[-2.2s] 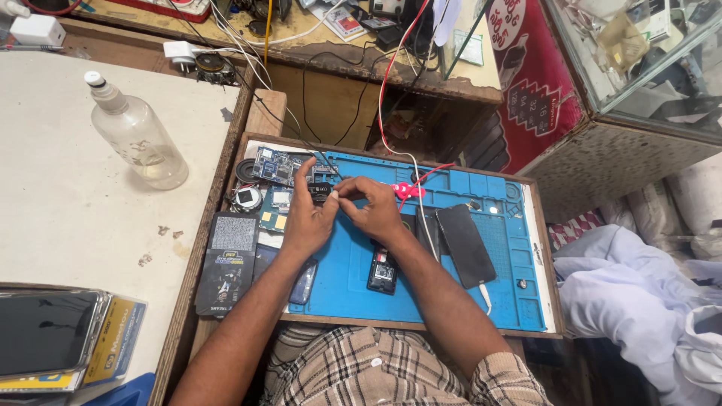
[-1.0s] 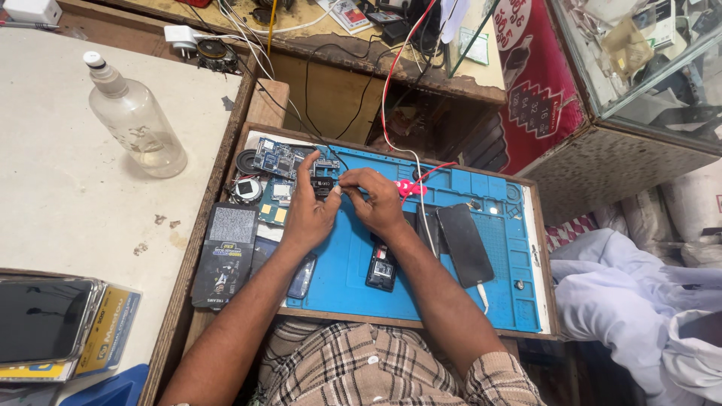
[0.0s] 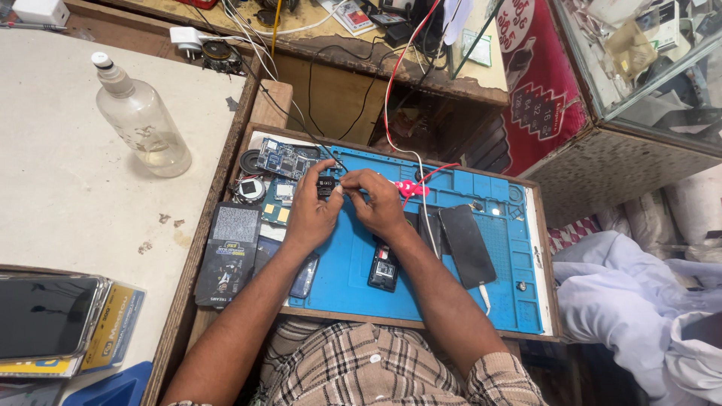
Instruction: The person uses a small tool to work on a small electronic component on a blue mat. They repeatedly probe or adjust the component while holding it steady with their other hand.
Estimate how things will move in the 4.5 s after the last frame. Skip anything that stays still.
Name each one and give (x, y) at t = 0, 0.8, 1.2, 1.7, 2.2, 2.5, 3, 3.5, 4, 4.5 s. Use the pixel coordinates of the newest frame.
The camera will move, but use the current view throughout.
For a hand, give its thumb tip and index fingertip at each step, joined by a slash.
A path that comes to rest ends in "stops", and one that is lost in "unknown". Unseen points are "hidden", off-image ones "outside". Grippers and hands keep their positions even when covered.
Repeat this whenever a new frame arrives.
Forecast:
left hand: (339, 189)/(329, 161) (339, 188)/(322, 153) (338, 189)/(322, 154) (335, 182)/(332, 157) (334, 181)/(333, 156) (332, 181)/(337, 155) (329, 177)/(336, 164) (340, 184)/(333, 175) (342, 182)/(340, 178) (341, 182)/(340, 180)

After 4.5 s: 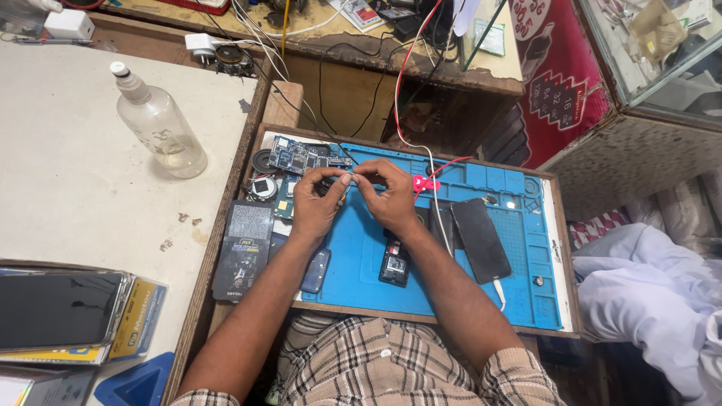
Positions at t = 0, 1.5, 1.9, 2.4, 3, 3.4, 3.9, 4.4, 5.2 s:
left hand: (349, 179)/(347, 178) (348, 176)/(344, 173) (350, 176)/(344, 172) (351, 177)/(346, 171) (352, 179)/(346, 176) (350, 178)/(342, 180) (328, 176)/(335, 162) (341, 196)/(343, 167) (343, 194)/(343, 167)

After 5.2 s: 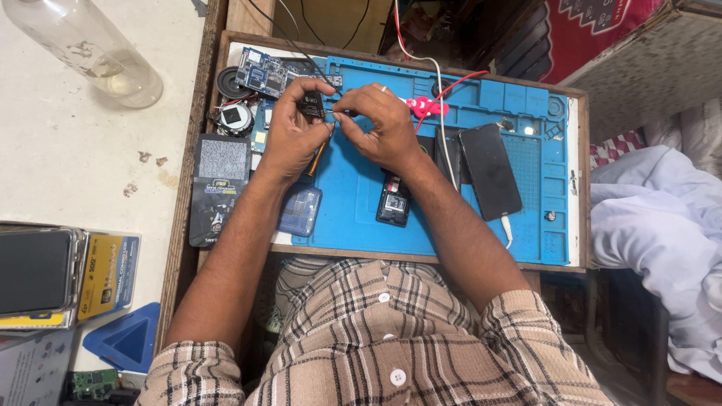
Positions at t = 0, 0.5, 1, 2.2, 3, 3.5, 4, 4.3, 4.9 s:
small black phone battery: (310, 105) (311, 105) (313, 106) (314, 107) (319, 108) (329, 115) stops
black test lead: (337, 91) (339, 90) (340, 90) (341, 92) (335, 91) (310, 79) stops
left hand: (331, 126)/(328, 91) (330, 126)/(331, 89) (330, 128)/(331, 89) (331, 127)/(334, 90) (338, 114)/(328, 74) (342, 125)/(331, 82) (343, 130)/(333, 84) (343, 130)/(333, 83) (343, 126)/(329, 78)
right hand: (337, 117)/(338, 109) (336, 118)/(337, 109) (336, 119)/(336, 110) (339, 119)/(338, 111) (343, 124)/(339, 102) (339, 137)/(328, 96) (339, 136)/(328, 102) (340, 137)/(328, 102) (341, 135)/(331, 97)

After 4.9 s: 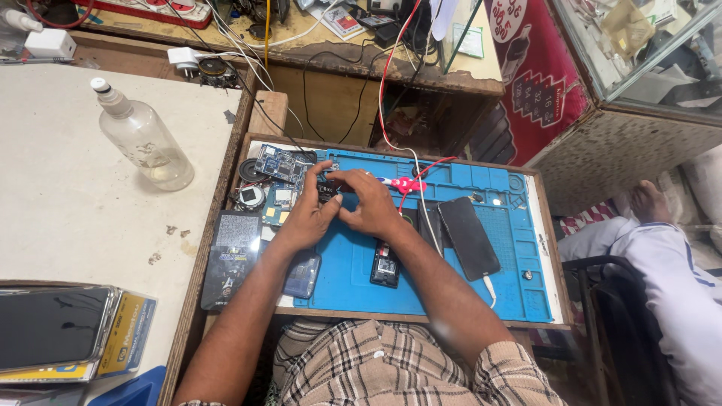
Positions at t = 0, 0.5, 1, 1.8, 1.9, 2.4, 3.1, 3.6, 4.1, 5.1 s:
black test lead: (314, 162) (324, 164) (334, 171) (336, 170) (336, 170) (335, 170) (334, 169) (335, 171) (336, 166) (337, 155)
right hand: (338, 205)/(330, 175) (339, 196)/(337, 188) (338, 197)/(339, 189) (340, 195)/(342, 190) (340, 195)/(342, 190) (340, 194)/(342, 190) (338, 195)/(341, 190) (340, 196)/(341, 191) (342, 197)/(345, 188) (342, 189)/(344, 182)

